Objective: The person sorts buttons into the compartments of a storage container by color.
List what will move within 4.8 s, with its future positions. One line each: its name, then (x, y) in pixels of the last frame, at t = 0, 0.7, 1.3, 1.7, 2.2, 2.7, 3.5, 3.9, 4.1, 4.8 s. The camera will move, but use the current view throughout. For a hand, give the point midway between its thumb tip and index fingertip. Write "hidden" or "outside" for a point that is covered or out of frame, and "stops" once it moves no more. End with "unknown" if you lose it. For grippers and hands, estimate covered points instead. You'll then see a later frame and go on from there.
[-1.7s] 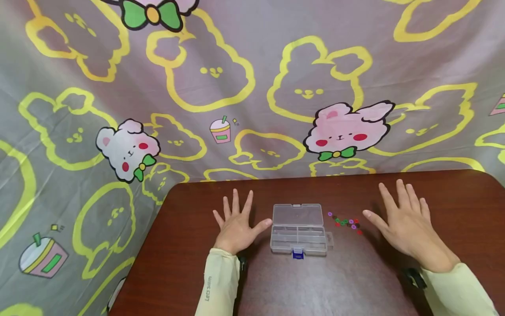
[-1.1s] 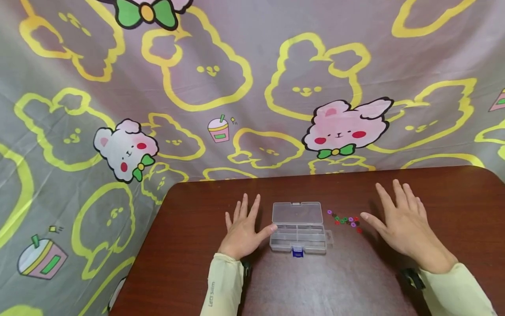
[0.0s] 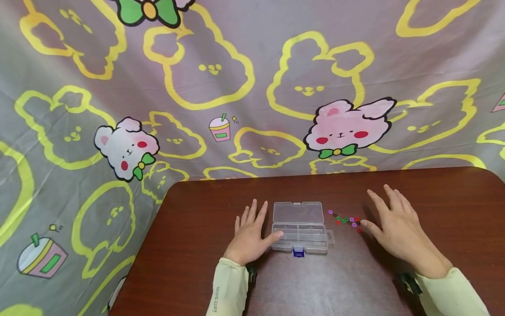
right hand: (367, 206) (360, 215) (361, 223) (360, 230) stops

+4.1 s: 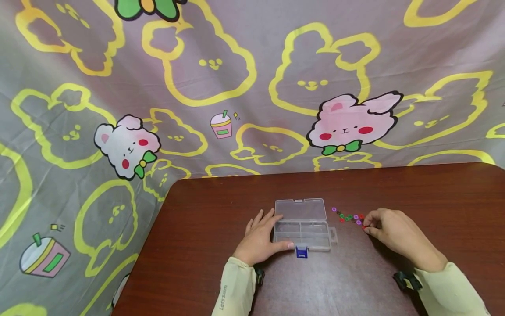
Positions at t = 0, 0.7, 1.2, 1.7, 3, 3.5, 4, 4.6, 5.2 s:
small red button: (365, 227) (365, 227) (366, 227) (364, 227) (349, 223) (339, 224) (331, 224) (318, 225) (310, 227)
right hand: (366, 229) (367, 229) (367, 229) (367, 229) (351, 225) (341, 226) (331, 226) (319, 228) (312, 228)

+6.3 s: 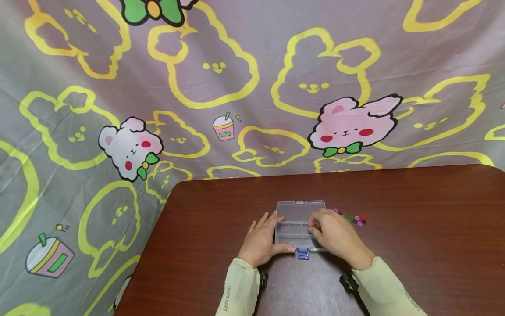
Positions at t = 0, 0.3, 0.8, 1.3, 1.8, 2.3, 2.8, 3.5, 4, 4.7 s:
right hand: (311, 230) (311, 230) (313, 228) (322, 227) (331, 222) (339, 219) (346, 218) (357, 216) (363, 217) (363, 218)

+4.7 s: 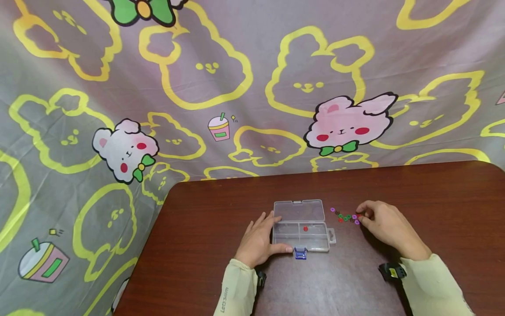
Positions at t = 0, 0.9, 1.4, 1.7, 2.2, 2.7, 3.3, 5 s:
small red button: (360, 215) (360, 215) (360, 215) (360, 216) (361, 216) (360, 216) (359, 215) (346, 217)
right hand: (360, 217) (361, 218) (362, 218) (363, 219) (363, 219) (363, 218) (361, 217) (348, 219)

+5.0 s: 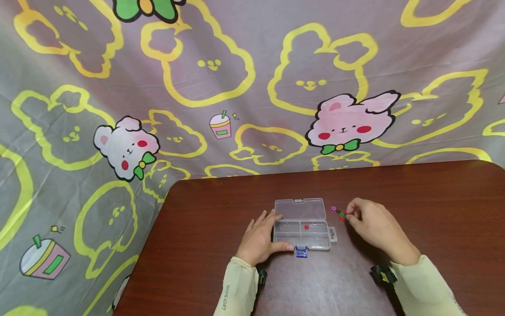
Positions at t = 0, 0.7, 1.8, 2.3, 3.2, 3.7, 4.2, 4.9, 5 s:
small red button: (347, 215) (338, 219) (327, 223) (323, 225) (321, 228) stops
right hand: (349, 217) (340, 220) (328, 224) (325, 226) (324, 229) (324, 231) (324, 230) (326, 225) (327, 224)

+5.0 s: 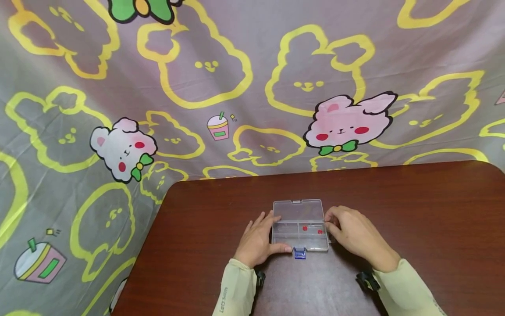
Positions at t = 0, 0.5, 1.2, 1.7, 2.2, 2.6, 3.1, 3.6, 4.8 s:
right hand: (326, 225) (333, 220) (344, 222) (341, 221) (339, 220) (339, 221) stops

